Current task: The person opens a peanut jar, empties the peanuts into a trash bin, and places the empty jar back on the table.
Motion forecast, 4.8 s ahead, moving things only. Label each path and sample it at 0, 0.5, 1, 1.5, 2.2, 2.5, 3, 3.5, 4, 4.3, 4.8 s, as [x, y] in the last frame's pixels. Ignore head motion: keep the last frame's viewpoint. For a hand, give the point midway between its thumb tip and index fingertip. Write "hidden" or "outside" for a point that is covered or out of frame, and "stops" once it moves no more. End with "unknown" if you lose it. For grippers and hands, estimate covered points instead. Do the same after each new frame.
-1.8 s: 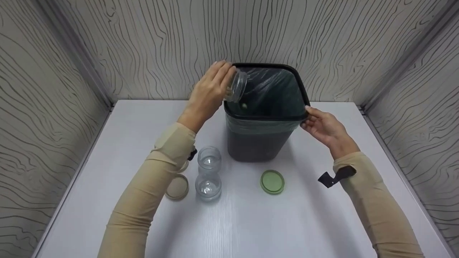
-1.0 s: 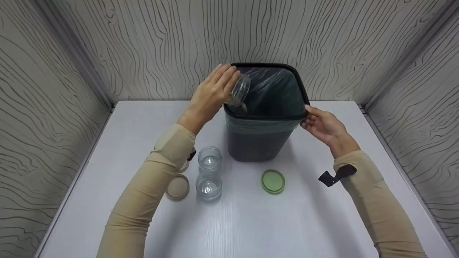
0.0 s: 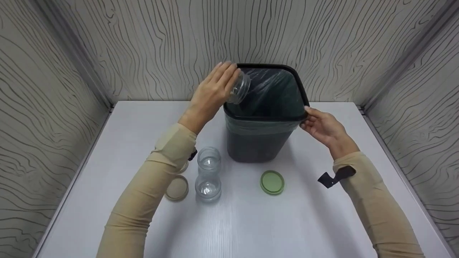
clear plastic jar: [235, 84] [235, 85] [240, 84] [241, 84] [237, 86] [237, 85] [241, 88] [242, 91] [242, 89] stops
left hand: [240, 87] [239, 89] [242, 85] [243, 83] [241, 84] [242, 83] [250, 88] [254, 93] [256, 94] [253, 90] [244, 85]

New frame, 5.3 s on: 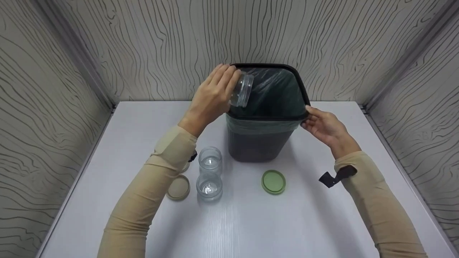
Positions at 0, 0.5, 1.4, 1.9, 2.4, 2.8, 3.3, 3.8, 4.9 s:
clear plastic jar: [237, 88] [234, 89] [236, 97] [235, 103] [234, 111] [233, 118] [230, 123] [231, 132] [243, 155]
left hand: [237, 85] [236, 90] [237, 102] [237, 109] [235, 117] [235, 123] [234, 129] [235, 138] [248, 160]

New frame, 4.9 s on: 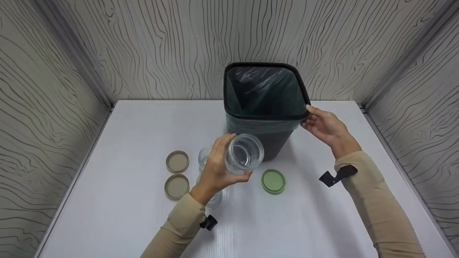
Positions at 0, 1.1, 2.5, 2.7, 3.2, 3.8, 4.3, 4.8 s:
clear plastic jar: [243, 154] [249, 166] [247, 176] [246, 176] stops
left hand: [249, 159] [256, 171] [255, 182] [253, 182] [249, 183] stops

